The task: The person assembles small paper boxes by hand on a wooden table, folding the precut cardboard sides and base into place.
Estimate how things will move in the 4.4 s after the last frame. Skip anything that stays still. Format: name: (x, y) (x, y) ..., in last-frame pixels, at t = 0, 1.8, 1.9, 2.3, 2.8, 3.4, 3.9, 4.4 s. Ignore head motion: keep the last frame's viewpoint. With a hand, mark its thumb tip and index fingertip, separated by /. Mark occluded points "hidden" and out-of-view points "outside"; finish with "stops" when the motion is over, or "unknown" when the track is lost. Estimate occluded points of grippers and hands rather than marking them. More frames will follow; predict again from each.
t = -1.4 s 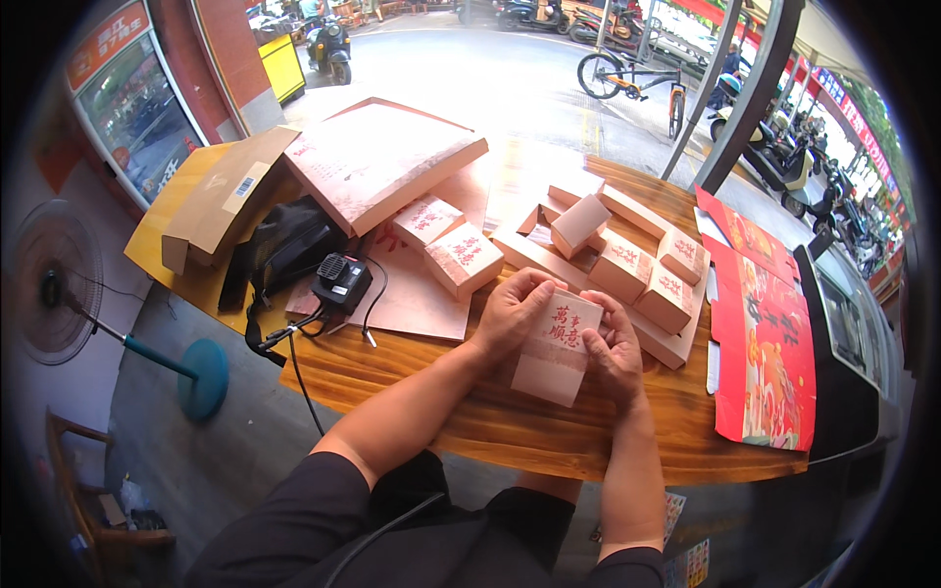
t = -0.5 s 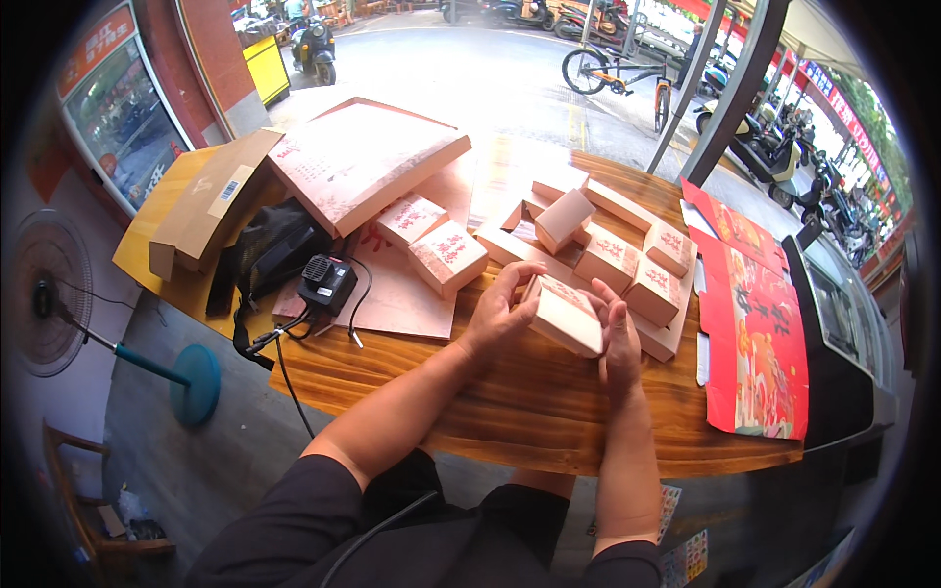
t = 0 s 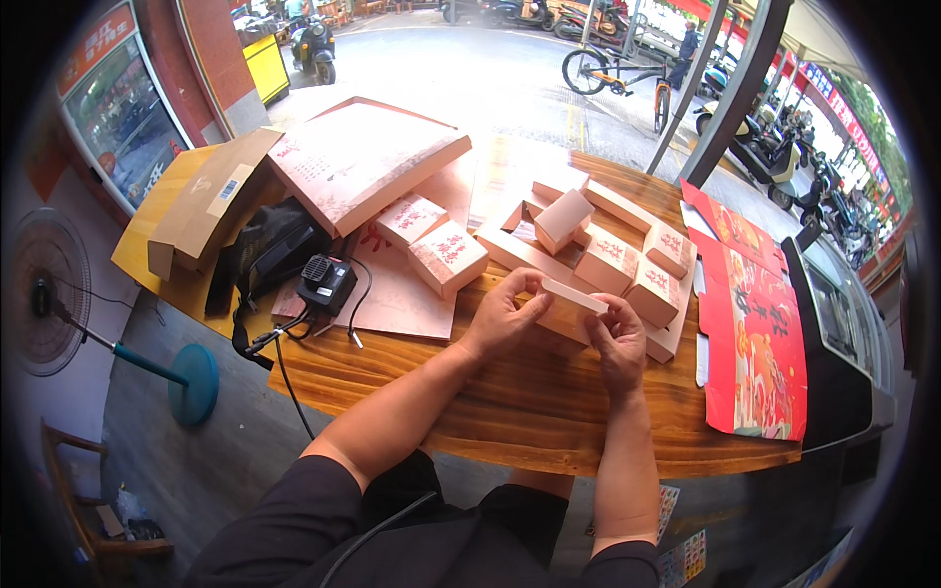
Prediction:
small pink paper box with red characters: (570, 312) (566, 316) (566, 316) (561, 316) (562, 318) (551, 294) (570, 298) (566, 292)
left hand: (549, 297)/(550, 290) (554, 319)/(557, 287) (554, 320)/(557, 287) (557, 326)/(559, 287) (552, 314)/(555, 287) (529, 277)/(531, 258) (544, 289)/(548, 268) (538, 282)/(538, 258)

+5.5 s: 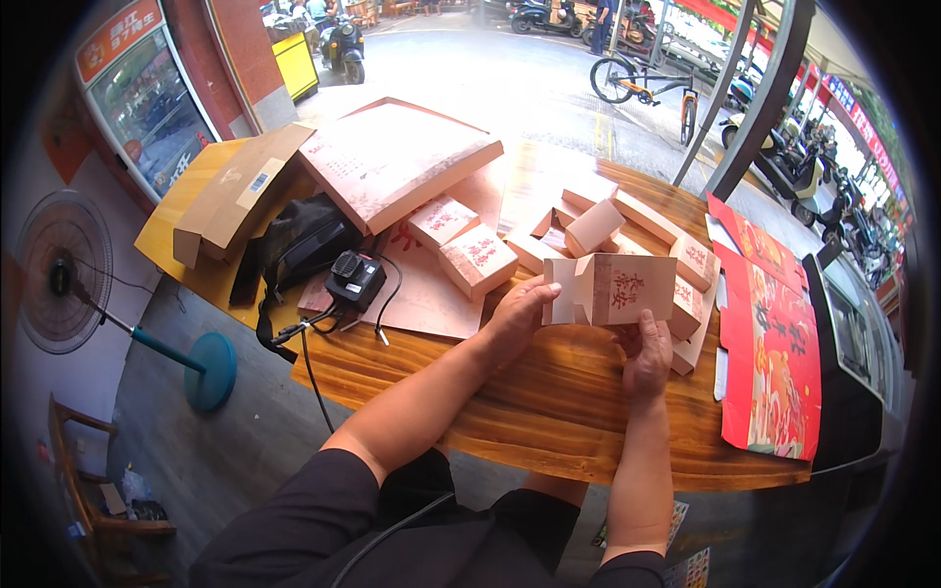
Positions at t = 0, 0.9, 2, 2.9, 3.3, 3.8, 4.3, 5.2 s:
small pink paper box with red characters: (620, 290) (602, 312) (597, 335) (598, 325) (594, 330) (584, 334) (581, 342) (579, 350)
left hand: (559, 290)/(574, 274) (575, 306)/(580, 293) (594, 326)/(601, 332) (585, 323)/(593, 277) (582, 309)/(580, 293) (573, 296)/(582, 288) (572, 295)/(573, 304) (579, 313)/(584, 290)
right hand: (645, 312)/(638, 300) (629, 316)/(642, 326) (626, 333)/(621, 312) (617, 323)/(618, 290) (624, 317)/(627, 285) (628, 317)/(615, 312) (622, 318)/(625, 306) (617, 324)/(619, 322)

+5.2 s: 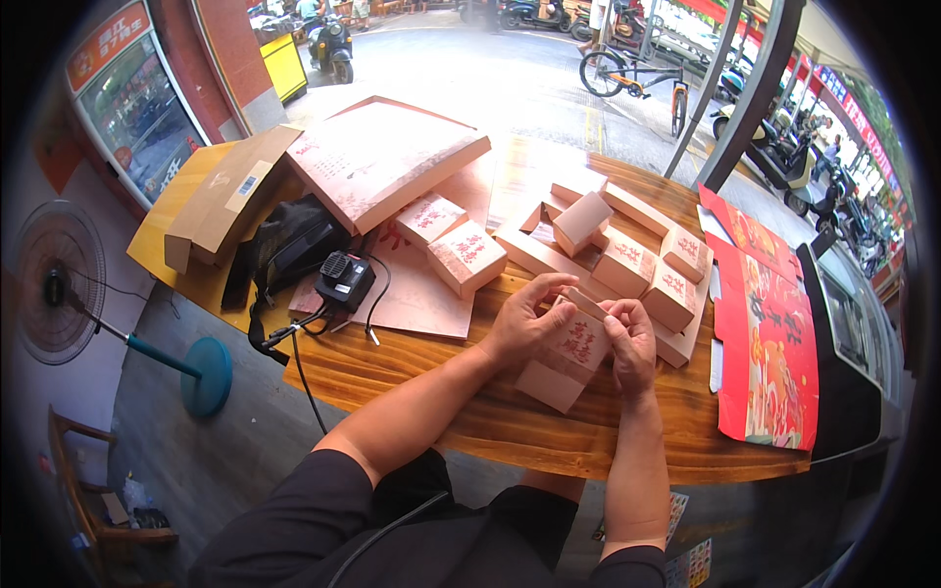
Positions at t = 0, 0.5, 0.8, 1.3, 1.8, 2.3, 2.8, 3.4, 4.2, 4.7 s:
small pink paper box with red characters: (570, 345) (558, 346) (554, 348) (552, 350) (568, 346) (600, 340) (576, 308) (590, 318) (582, 317) (580, 317)
left hand: (569, 308)/(574, 284) (559, 294)/(567, 290) (557, 296)/(566, 290) (557, 299)/(563, 294) (571, 309)/(577, 295) (575, 336)/(587, 292) (563, 295)/(564, 282) (575, 318)/(580, 290) (572, 316)/(574, 291) (567, 306)/(573, 289)
right hand: (609, 318)/(611, 316) (599, 321)/(599, 319) (592, 328)/(592, 317) (587, 337)/(586, 322) (609, 314)/(600, 307) (633, 303)/(619, 301) (614, 315)/(606, 291) (617, 312)/(615, 295) (607, 325)/(605, 307) (605, 325)/(603, 309)

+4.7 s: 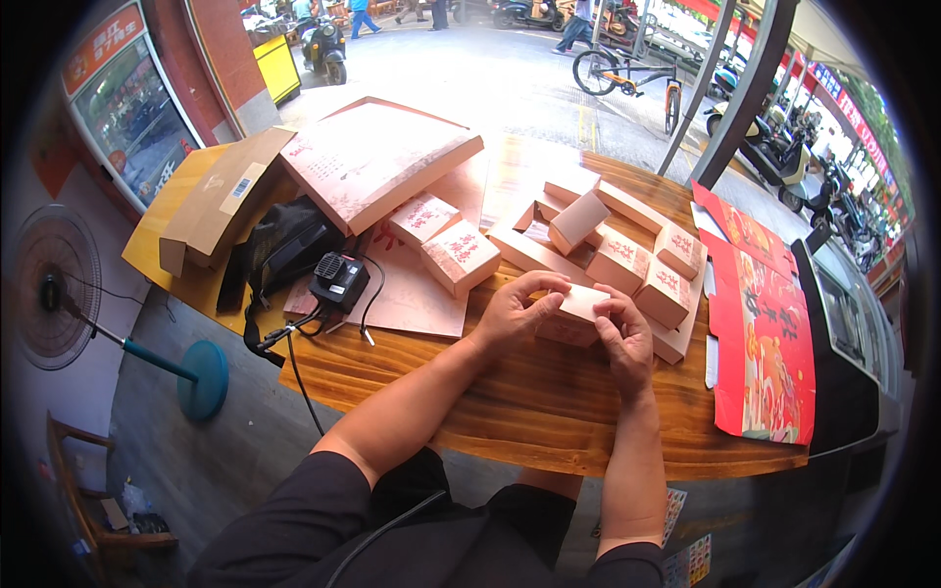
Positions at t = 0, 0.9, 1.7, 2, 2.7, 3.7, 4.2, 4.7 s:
small pink paper box with red characters: (575, 315) (569, 290) (580, 294) (589, 289) (597, 281) (611, 276) (594, 301) (592, 300)
left hand: (562, 304)/(567, 287) (543, 276)/(544, 257) (557, 292)/(562, 275) (557, 291)/(556, 269) (555, 286)/(560, 280) (552, 297)/(568, 288) (557, 298)/(557, 269) (561, 309)/(573, 286)
right hand: (600, 323)/(598, 307) (585, 319)/(597, 284) (598, 320)/(599, 293) (606, 308)/(620, 294) (601, 318)/(606, 299) (631, 303)/(632, 305) (621, 309)/(625, 292) (622, 305)/(638, 293)

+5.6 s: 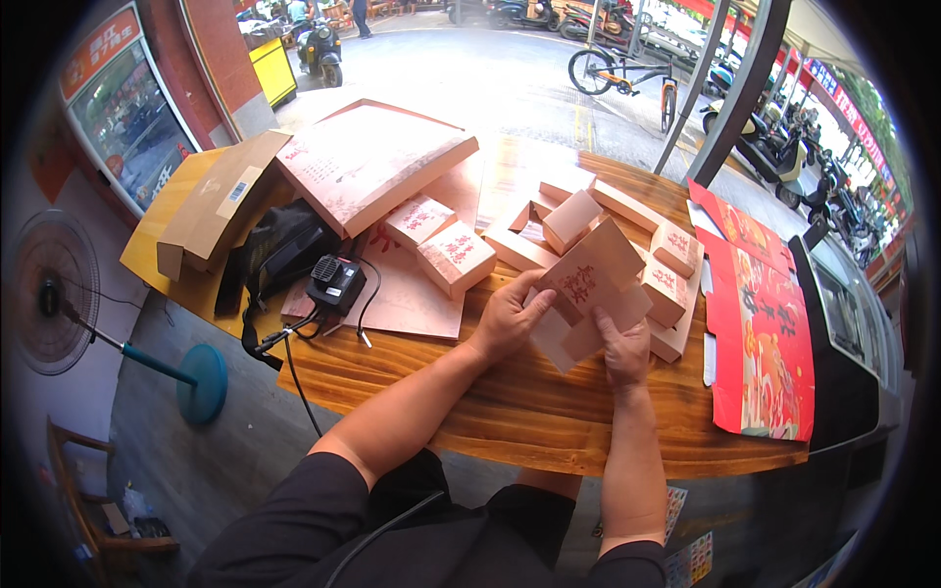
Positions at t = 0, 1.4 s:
small pink paper box with red characters: (588, 293) (573, 316)
left hand: (555, 296)/(559, 278) (562, 311)/(564, 259)

